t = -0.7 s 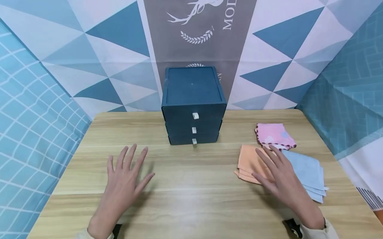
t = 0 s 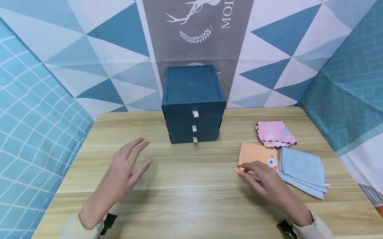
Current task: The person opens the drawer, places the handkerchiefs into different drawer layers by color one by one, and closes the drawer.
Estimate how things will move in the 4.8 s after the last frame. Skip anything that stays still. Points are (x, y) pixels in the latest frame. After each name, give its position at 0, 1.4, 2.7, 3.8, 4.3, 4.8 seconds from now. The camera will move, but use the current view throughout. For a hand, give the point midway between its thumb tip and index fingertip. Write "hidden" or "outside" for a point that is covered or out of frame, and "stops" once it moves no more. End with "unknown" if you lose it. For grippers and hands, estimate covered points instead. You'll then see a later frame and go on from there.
left hand: (145, 152) (171, 92) stops
right hand: (239, 173) (209, 164) (187, 118) (189, 123) (189, 126) (190, 130)

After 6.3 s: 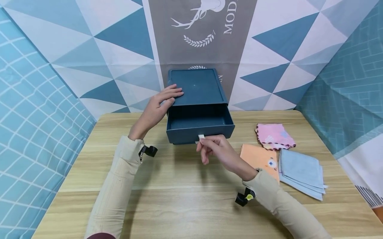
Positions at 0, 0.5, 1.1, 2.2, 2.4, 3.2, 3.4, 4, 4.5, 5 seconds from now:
dark blue plastic drawer with white tab: (200, 131) (201, 137) (202, 142) stops
orange folded handkerchief: (260, 161) (260, 161) (260, 161) (260, 161) (260, 161) (260, 161) (260, 161) (254, 160) (256, 161) (253, 155)
right hand: (195, 147) (197, 154) (197, 159) (234, 162) (244, 158) (269, 151) (269, 153) (270, 154) (268, 157) (265, 149)

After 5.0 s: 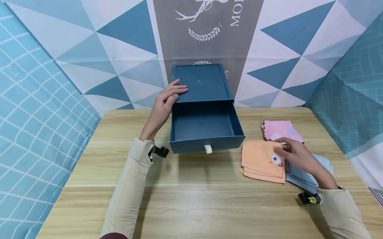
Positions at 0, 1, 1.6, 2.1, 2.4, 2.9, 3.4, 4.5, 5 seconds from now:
orange folded handkerchief: (263, 161) (266, 156) (270, 153) (275, 150) (278, 145) (282, 137) (283, 128) (280, 103) (271, 98)
right hand: (273, 148) (275, 142) (281, 141) (288, 137) (294, 135) (305, 127) (311, 116) (317, 91) (307, 85)

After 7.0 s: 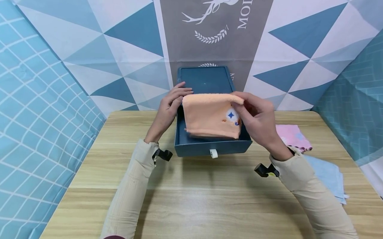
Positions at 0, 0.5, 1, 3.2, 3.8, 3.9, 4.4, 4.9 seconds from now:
orange folded handkerchief: (212, 116) (208, 122) (209, 127) stops
right hand: (228, 100) (221, 109) (215, 118) (212, 166) (198, 160) (198, 159) (198, 157) (197, 154)

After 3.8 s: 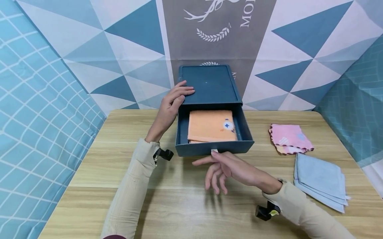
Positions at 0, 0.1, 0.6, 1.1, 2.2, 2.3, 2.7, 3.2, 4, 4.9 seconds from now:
dark blue plastic drawer with white tab: (214, 145) (214, 145) (214, 143) (214, 140) (212, 127) (212, 126) (211, 119) (210, 113) stops
right hand: (199, 160) (199, 159) (199, 158) (199, 154) (197, 142) (197, 140) (197, 131) (196, 124) (198, 125) (197, 138)

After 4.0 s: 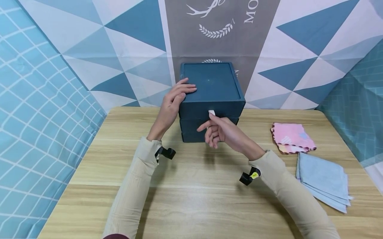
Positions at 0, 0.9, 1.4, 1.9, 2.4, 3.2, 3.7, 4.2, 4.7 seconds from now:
dark blue plastic drawer with white tab: (200, 125) (200, 125) (213, 124) (212, 126) (212, 130) (211, 133) (210, 139) (210, 143) (212, 148)
right hand: (200, 123) (198, 137) (201, 131) (202, 135) (204, 140) (206, 145) (208, 153) (209, 159) (211, 168)

